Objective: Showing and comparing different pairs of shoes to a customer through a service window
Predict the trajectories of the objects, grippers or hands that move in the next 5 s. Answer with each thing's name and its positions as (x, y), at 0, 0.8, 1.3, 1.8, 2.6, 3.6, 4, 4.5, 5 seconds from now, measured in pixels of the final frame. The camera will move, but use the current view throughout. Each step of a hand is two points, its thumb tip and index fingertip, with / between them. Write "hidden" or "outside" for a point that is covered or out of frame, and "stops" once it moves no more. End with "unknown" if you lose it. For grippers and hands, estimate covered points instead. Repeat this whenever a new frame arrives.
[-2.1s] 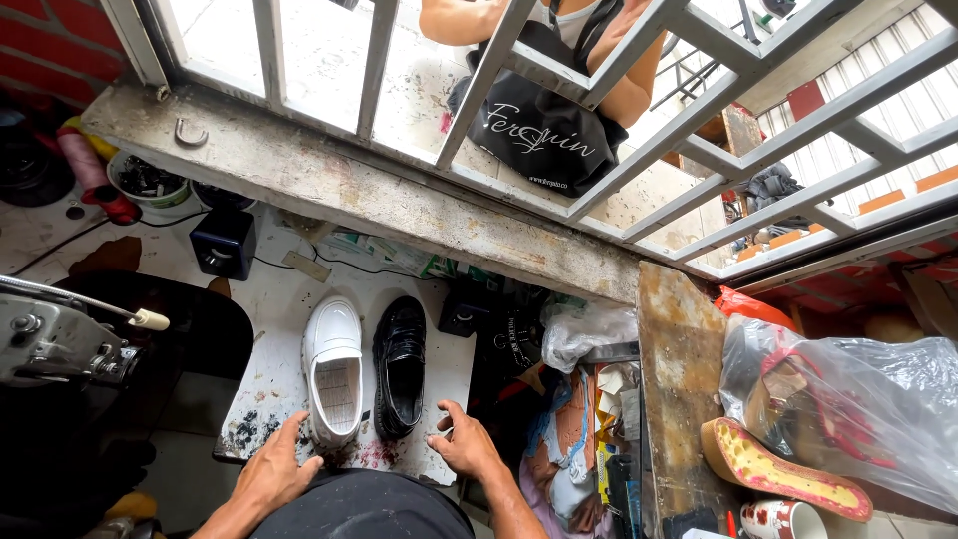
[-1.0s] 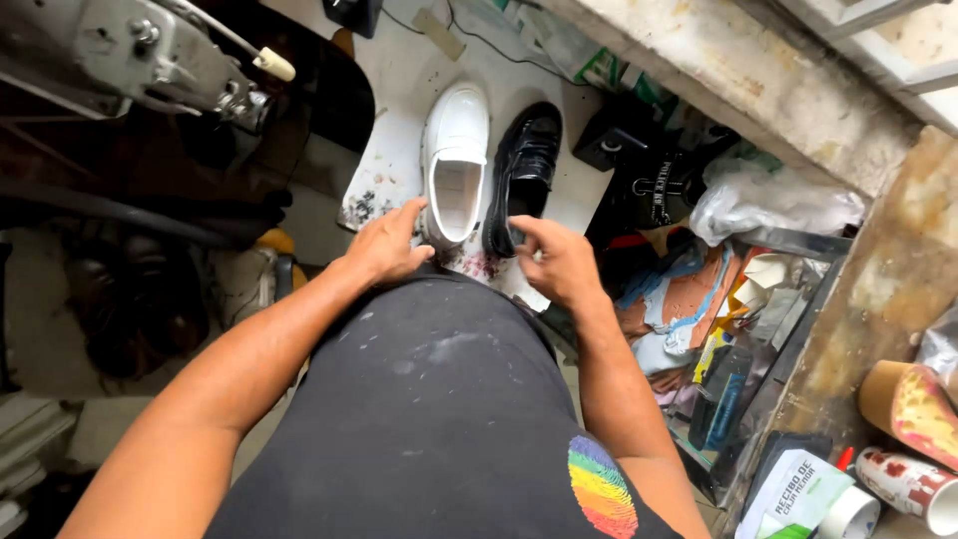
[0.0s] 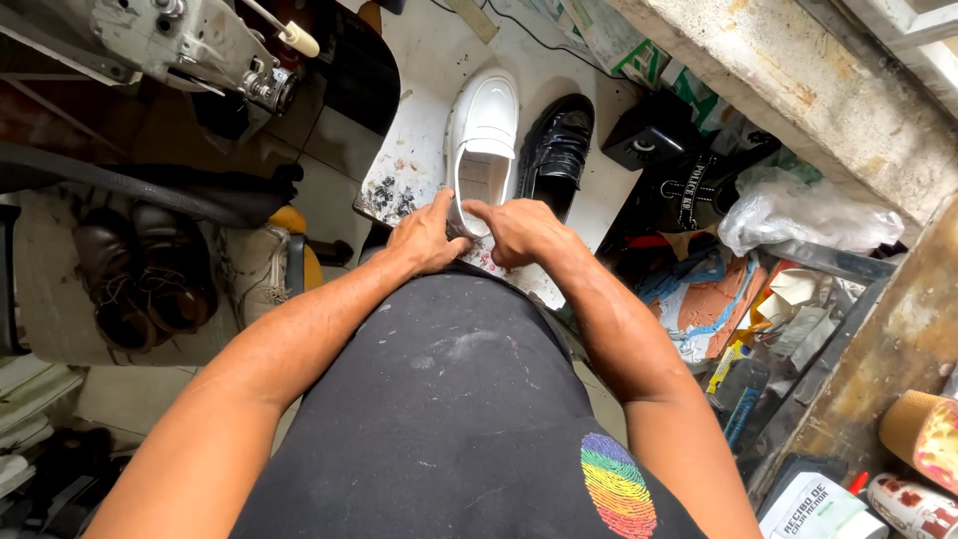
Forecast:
white loafer: (484, 153) (484, 153) (484, 153) (484, 153) (484, 153) (484, 153) (484, 153) (478, 157) (570, 156)
left hand: (467, 247)/(453, 198) (469, 244)/(449, 192) (470, 239)/(454, 196) (476, 235)/(451, 187) (472, 223)/(450, 179) unknown
right hand: (505, 251)/(467, 211) (524, 222)/(499, 192) (499, 269)/(462, 224) (512, 271)/(489, 246) (439, 230)/(494, 248) (783, 182)/(766, 133) (460, 214)/(480, 223) (444, 244)/(473, 229) (651, 209)/(629, 175)

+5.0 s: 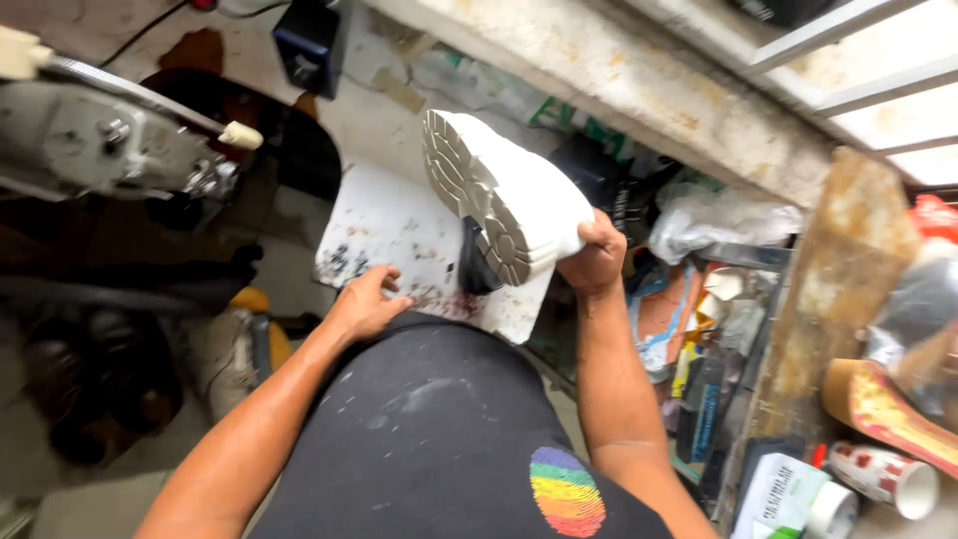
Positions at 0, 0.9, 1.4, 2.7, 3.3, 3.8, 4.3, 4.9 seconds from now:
white loafer: (506, 195) (482, 202) (422, 200) stops
glossy black loafer: (476, 262) (476, 262) (476, 262) (476, 262) (476, 262) (476, 262) (476, 262) (496, 210)
left hand: (409, 303)/(397, 274) (404, 249)/(387, 232) (409, 248)/(393, 229) (401, 277)/(392, 237) (409, 297)/(409, 250) (411, 297)/(411, 249) (384, 306)/(372, 260) (391, 312)/(382, 266)
right hand: (582, 229)/(557, 203) (561, 248)/(556, 235) (403, 276)/(417, 270) (449, 297)/(448, 246) (438, 304)/(431, 260) (439, 305)/(431, 259) (491, 279)/(498, 252) (507, 287)/(513, 276)

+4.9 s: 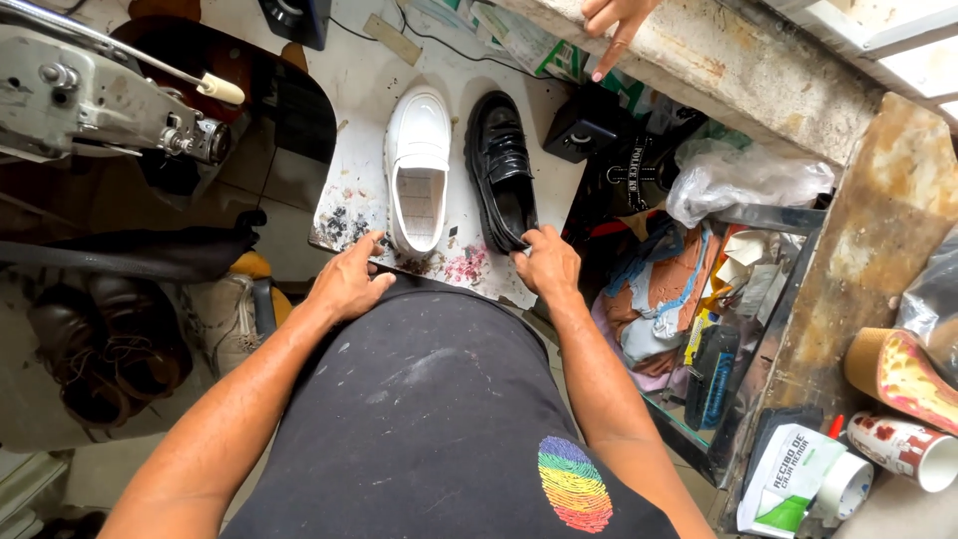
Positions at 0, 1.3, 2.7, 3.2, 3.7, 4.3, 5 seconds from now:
glossy black loafer: (500, 171) (502, 172) (498, 176) (506, 175) (507, 176) (537, 190) (533, 180)
left hand: (392, 282)/(382, 234) (395, 283)/(386, 240) (405, 281)/(395, 238) (402, 281)/(392, 241) (406, 282)/(395, 241) (407, 285)/(395, 243) (418, 271)/(412, 218)
right hand: (514, 255)/(521, 243) (512, 260)/(521, 241) (503, 266)/(532, 240) (525, 246)/(534, 243) (526, 251)/(542, 233) (557, 242)/(566, 239) (544, 245)/(561, 250)

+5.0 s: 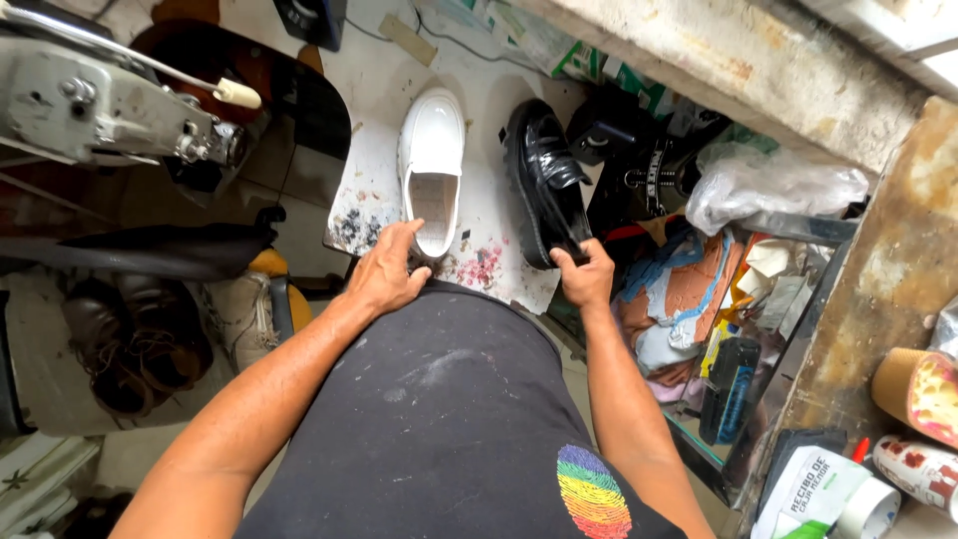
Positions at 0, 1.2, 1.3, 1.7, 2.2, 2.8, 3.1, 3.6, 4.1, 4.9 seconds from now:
white loafer: (433, 171) (440, 152) (438, 154) (440, 172) (437, 162) (446, 173) stops
left hand: (427, 275)/(422, 221) (434, 243)/(422, 226) (429, 237)/(413, 227) (402, 217)/(390, 217) (413, 215)/(392, 229) (440, 258)/(408, 196) (443, 254)/(414, 193) outside/(558, 388) (324, 258)/(346, 120) (412, 217)/(371, 183)
right hand: (556, 249)/(574, 254) (465, 263)/(462, 214) (462, 274)/(457, 232) (456, 260)/(467, 225) (458, 257)/(468, 215) (462, 260)/(466, 210) (469, 251)/(475, 199) (751, 158)/(669, 49) (619, 253)/(611, 191) (508, 253)/(605, 185)

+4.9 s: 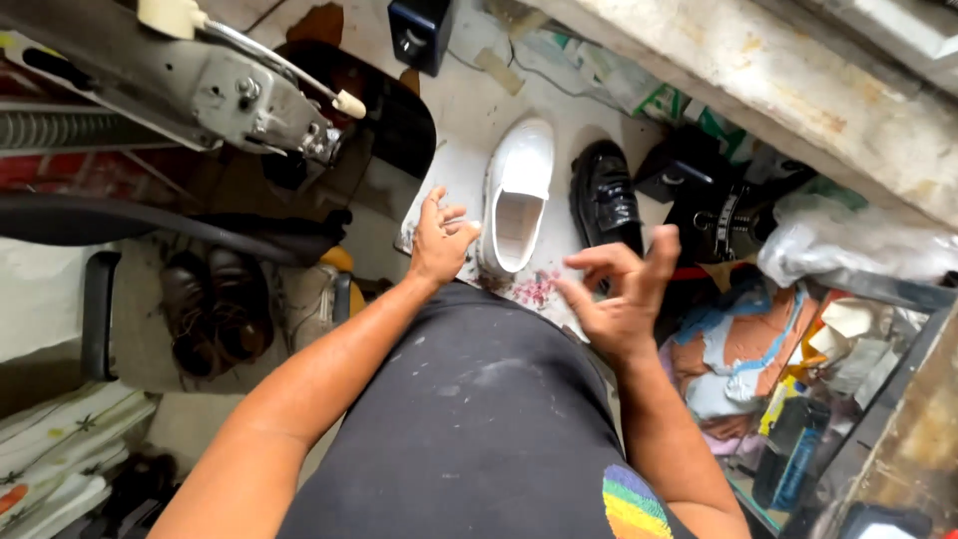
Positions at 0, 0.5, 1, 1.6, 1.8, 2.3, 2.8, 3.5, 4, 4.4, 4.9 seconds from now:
left hand: (478, 229)/(444, 194) (502, 285)/(485, 225) (502, 278)/(484, 227) (500, 277)/(489, 226) (501, 277)/(488, 225) (504, 279)/(488, 227) (504, 280)/(490, 228) (504, 281)/(489, 228) (503, 280)/(487, 230) (501, 279)/(487, 231) (505, 285)/(467, 203)
right hand: (571, 271)/(678, 214) (550, 288)/(527, 243) (558, 274)/(522, 243) (522, 285)/(489, 238) (530, 295)/(492, 253) (555, 272)/(524, 240) (526, 279)/(494, 236) (549, 265)/(526, 226) (533, 307)/(511, 269) (520, 301)/(497, 257) (537, 274)/(576, 209)

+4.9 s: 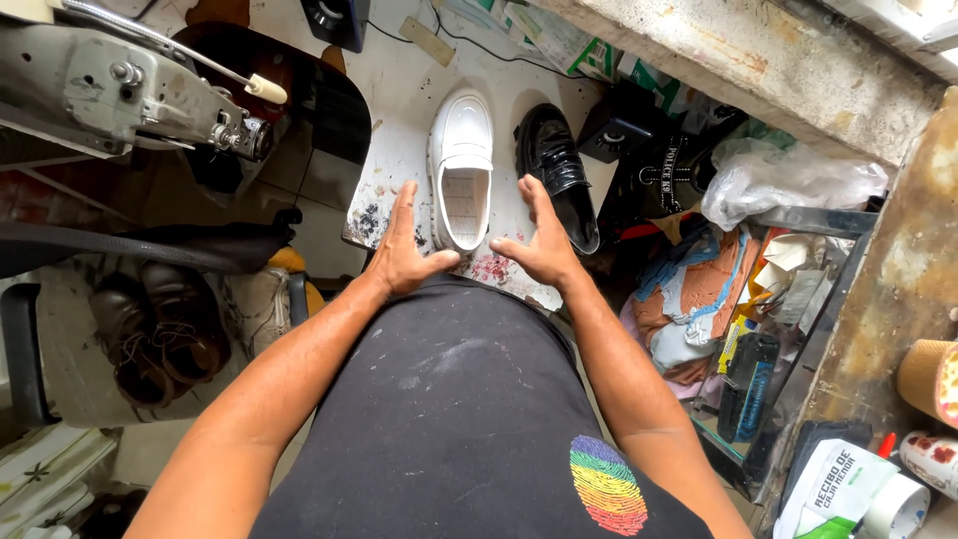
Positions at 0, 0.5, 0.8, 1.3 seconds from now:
left hand: (461, 259)/(413, 179) (473, 257)/(445, 190) (466, 251)/(444, 186) (470, 277)/(442, 179)
right hand: (493, 244)/(526, 173) (498, 267)/(479, 219) (482, 269)/(456, 238) (451, 275)/(461, 199)

